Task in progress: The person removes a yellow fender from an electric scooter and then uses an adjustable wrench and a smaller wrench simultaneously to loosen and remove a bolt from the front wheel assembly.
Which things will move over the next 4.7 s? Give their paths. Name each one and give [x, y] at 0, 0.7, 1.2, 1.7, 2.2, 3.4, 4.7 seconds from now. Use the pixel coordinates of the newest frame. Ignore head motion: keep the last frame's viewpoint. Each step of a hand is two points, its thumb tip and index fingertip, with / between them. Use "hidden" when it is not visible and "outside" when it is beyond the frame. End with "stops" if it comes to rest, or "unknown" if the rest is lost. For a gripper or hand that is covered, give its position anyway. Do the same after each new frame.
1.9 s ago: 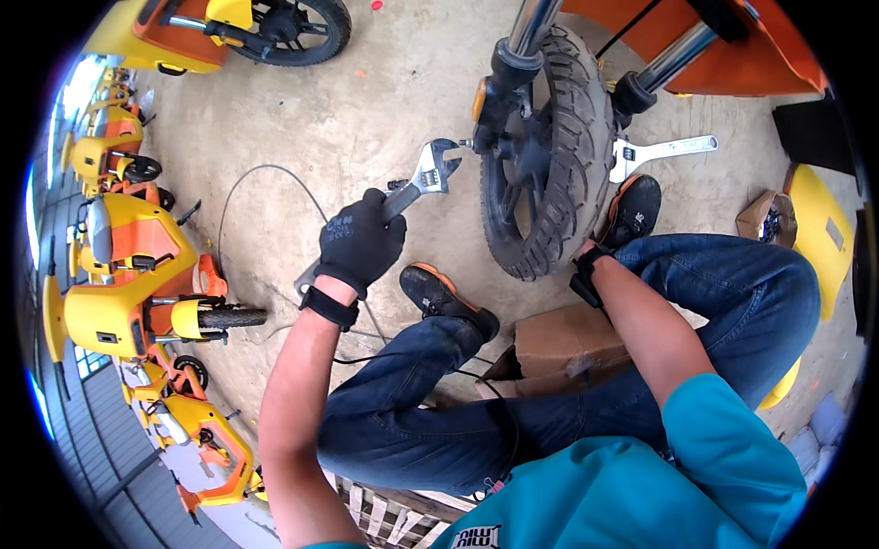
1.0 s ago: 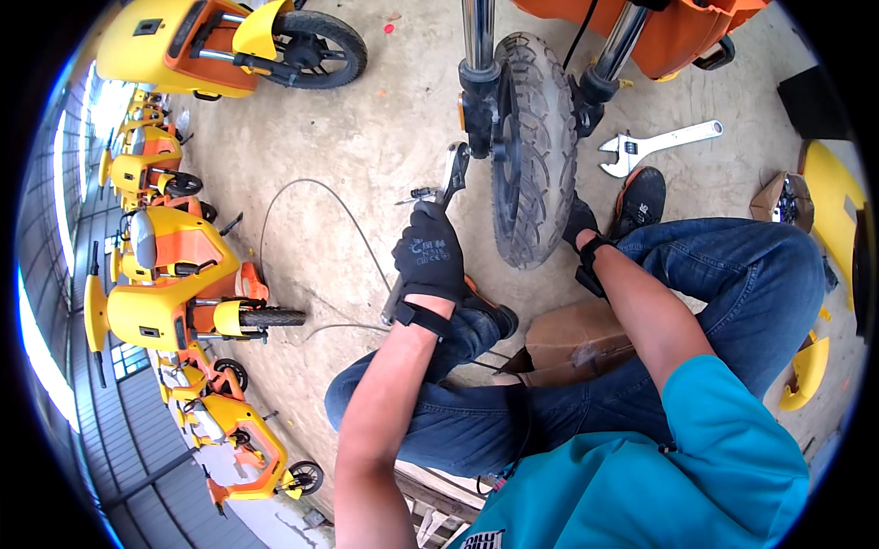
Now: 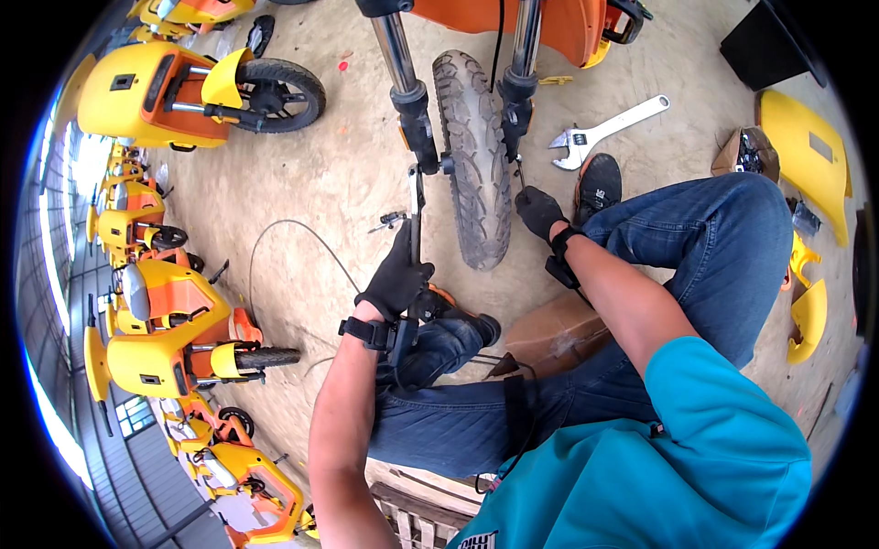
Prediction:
large adjustable wrench with dark handle: [415, 247] [418, 243] [436, 230] [432, 231] [412, 247] [445, 231] [443, 232]
small thin wrench: [522, 181] [538, 166] [544, 178] [555, 174] [542, 170] hidden hidden
left hand: [424, 264]/[414, 223] [436, 266]/[434, 253] [453, 258]/[448, 242] [450, 258]/[446, 242] [419, 285]/[414, 257] [472, 301]/[458, 259] [479, 293]/[447, 260]
right hand: [517, 196]/[523, 198] [543, 177]/[546, 181] [544, 190]/[552, 193] [554, 185]/[552, 200] [541, 186]/[543, 195] [549, 180]/[550, 182] [550, 202]/[548, 187]

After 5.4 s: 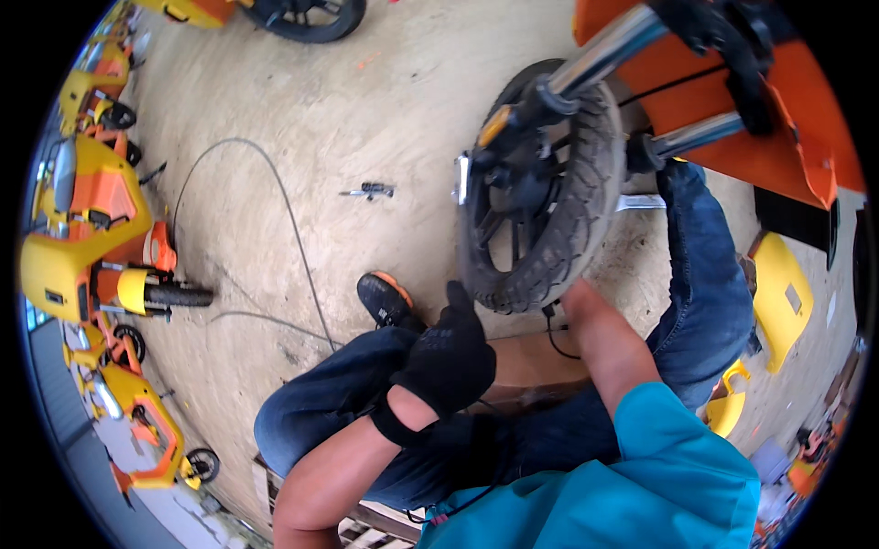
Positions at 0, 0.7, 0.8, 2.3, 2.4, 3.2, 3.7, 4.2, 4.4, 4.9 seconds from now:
large adjustable wrench with dark handle: [464, 244] [449, 250] [451, 250] [465, 245] [465, 246] [470, 251] [456, 260] [452, 257] [460, 259] [452, 247]
left hand: [476, 345]/[452, 293] [455, 324]/[441, 307] [458, 327]/[443, 304] [481, 348]/[455, 292] [478, 348]/[461, 296] [485, 363]/[479, 318] [461, 334]/[454, 312] [460, 332]/[450, 309] [473, 347]/[466, 317] [476, 352]/[465, 319]
right hand: [539, 233]/[542, 226] [573, 224]/[575, 224] [571, 222]/[574, 221] [522, 175]/[520, 166] [531, 184]/[530, 173] [552, 220]/[560, 216] [582, 222]/[579, 222] [569, 215]/[567, 216] [568, 228]/[570, 229] [521, 242]/[530, 231]

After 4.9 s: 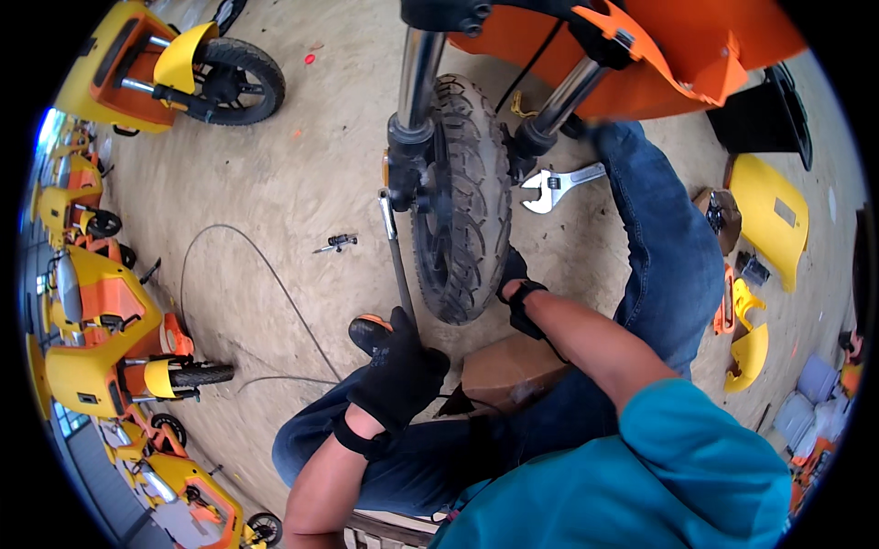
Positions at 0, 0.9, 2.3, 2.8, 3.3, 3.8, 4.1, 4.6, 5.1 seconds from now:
small thin wrench: hidden hidden hidden hidden [513, 193] [510, 198] [508, 199] [502, 218] [512, 209]
left hand: [448, 365]/[427, 338] [430, 369]/[424, 358] [443, 362]/[436, 330] [440, 362]/[413, 324] [432, 348]/[419, 331] [420, 349]/[407, 329] [423, 348]/[409, 328] [433, 357]/[421, 332] [458, 365]/[432, 331]
right hand: [486, 249]/[493, 237] [520, 217]/[525, 214] [486, 258]/[486, 244] [495, 221]/[491, 216] [529, 213]/[533, 215] [532, 204]/[532, 204] [525, 207]/[525, 207] [508, 254]/[508, 254] [490, 214]/[481, 208]

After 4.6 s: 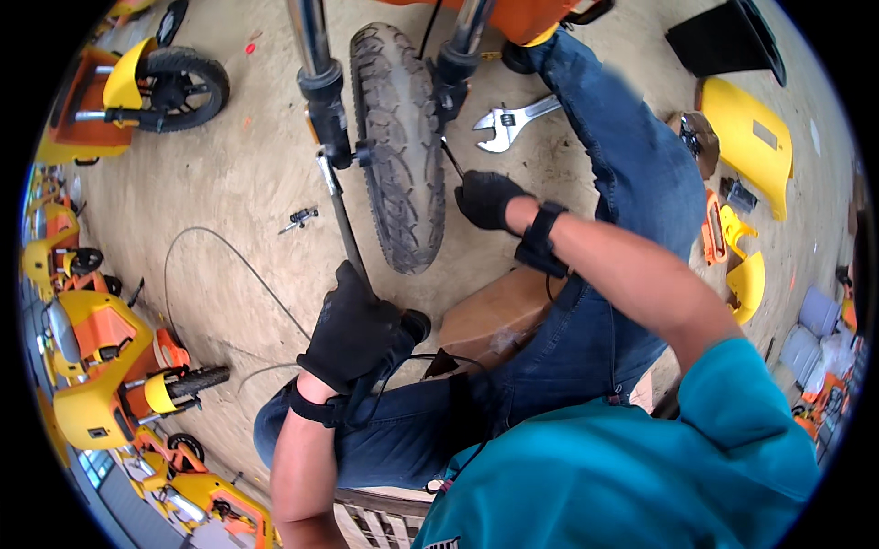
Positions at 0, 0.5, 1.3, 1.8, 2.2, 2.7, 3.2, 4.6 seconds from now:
large adjustable wrench with dark handle: [350, 247] [354, 237] [359, 243] [349, 246] [354, 235] [359, 231] [357, 235] [347, 243]
small thin wrench: [455, 162] [463, 151] [479, 132] [455, 137] [469, 138] hidden hidden [459, 138]
left hand: [393, 312]/[376, 287] [419, 317]/[383, 283] [374, 303]/[362, 289] [377, 305]/[363, 290] [394, 299]/[376, 283] [412, 300]/[372, 263] [412, 300]/[372, 262] [386, 301]/[371, 289]
right hand: [466, 198]/[468, 198] [451, 167]/[442, 162] [476, 135]/[481, 134] [466, 142]/[476, 136] [476, 152]/[480, 153] [473, 187]/[470, 187] [481, 174]/[480, 179] [477, 149]/[485, 151]

